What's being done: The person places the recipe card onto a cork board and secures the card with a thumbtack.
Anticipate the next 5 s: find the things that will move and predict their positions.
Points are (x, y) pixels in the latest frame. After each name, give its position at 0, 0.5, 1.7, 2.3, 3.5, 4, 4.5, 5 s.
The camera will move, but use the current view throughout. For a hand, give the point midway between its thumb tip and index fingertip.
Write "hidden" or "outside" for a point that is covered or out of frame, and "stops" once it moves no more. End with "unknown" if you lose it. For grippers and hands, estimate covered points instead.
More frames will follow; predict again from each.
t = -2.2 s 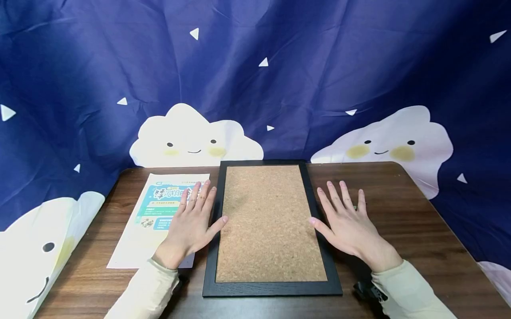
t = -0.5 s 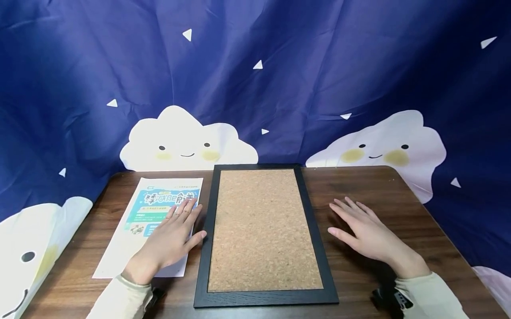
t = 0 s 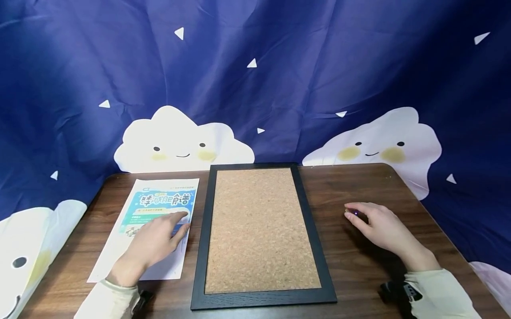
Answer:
colorful printed recipe card: (147, 224) (147, 224) (150, 225) (150, 224) (148, 220) (149, 213) (179, 212) (213, 214)
dark blue thumbtack: (355, 213) (355, 213) (355, 212) (358, 211) (361, 212) (356, 210) (350, 207) (336, 204)
left hand: (195, 219) (179, 222) (133, 230) (127, 227) (112, 222) (117, 219) (146, 218) (182, 216)
right hand: (350, 210) (360, 210) (359, 214) (363, 213) (366, 215) (363, 214) (355, 210) (343, 206)

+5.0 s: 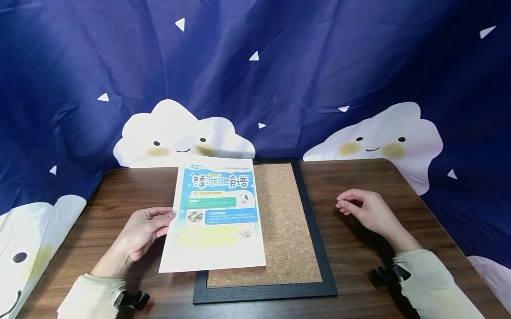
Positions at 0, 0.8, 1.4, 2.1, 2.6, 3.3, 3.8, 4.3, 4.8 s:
colorful printed recipe card: (215, 210) (250, 213) (258, 213) stops
dark blue thumbtack: (338, 199) (322, 195) (316, 194) (310, 195) (302, 191) (278, 185) (257, 180) (240, 177) (230, 175)
left hand: (183, 212) (219, 212) (228, 210) (224, 211) (235, 215) (239, 218) stops
right hand: (344, 202) (329, 197) (322, 198) (316, 198) (309, 194) (284, 188) (263, 183) (245, 180) (235, 178)

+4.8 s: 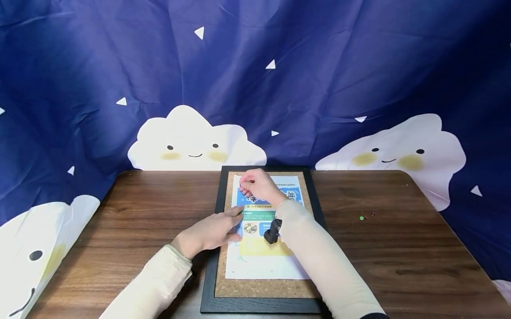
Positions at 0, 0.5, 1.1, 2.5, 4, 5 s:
right hand: (246, 184) (242, 180) (243, 180) (260, 196) (344, 211) (384, 211)

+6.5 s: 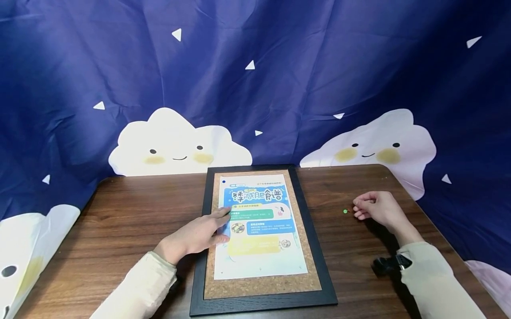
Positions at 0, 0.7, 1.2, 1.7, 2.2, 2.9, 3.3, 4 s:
purple thumbtack: (354, 201) (341, 193) (318, 184) (304, 179) (294, 177) (284, 175) (280, 176) (279, 176)
right hand: (360, 203) (346, 195) (324, 186) (310, 181) (300, 178) (289, 177) (285, 177) (284, 179)

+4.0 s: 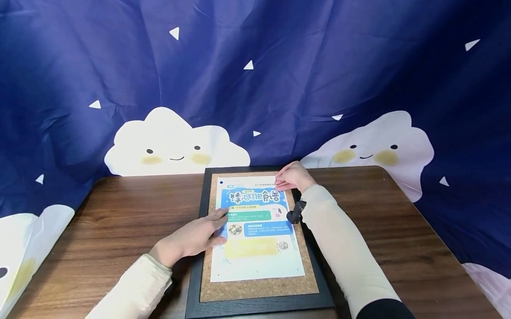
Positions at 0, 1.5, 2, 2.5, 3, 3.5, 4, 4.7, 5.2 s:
red thumbtack: (347, 212) (347, 212) (347, 212) (347, 212) (347, 212) (346, 210) (346, 210) (341, 210) (325, 215)
right hand: (282, 180) (284, 180) (304, 183) (332, 194) (352, 206) (351, 211) (352, 213) (347, 214) (331, 217)

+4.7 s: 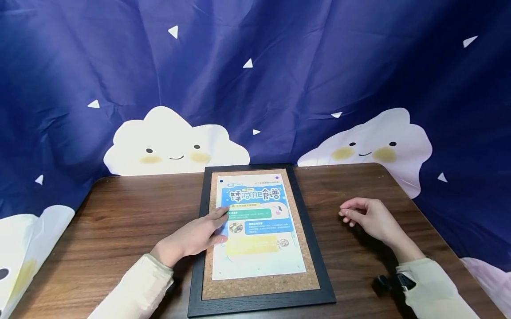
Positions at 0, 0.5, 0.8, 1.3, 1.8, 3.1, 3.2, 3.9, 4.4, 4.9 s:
red thumbtack: (341, 207) (325, 212) (311, 216) (291, 221) (271, 228) (224, 262) (222, 265) (217, 270) stops
right hand: (347, 211) (331, 215) (318, 219) (296, 225) (277, 232) (232, 266) (229, 268) (224, 271) (226, 270) (231, 268)

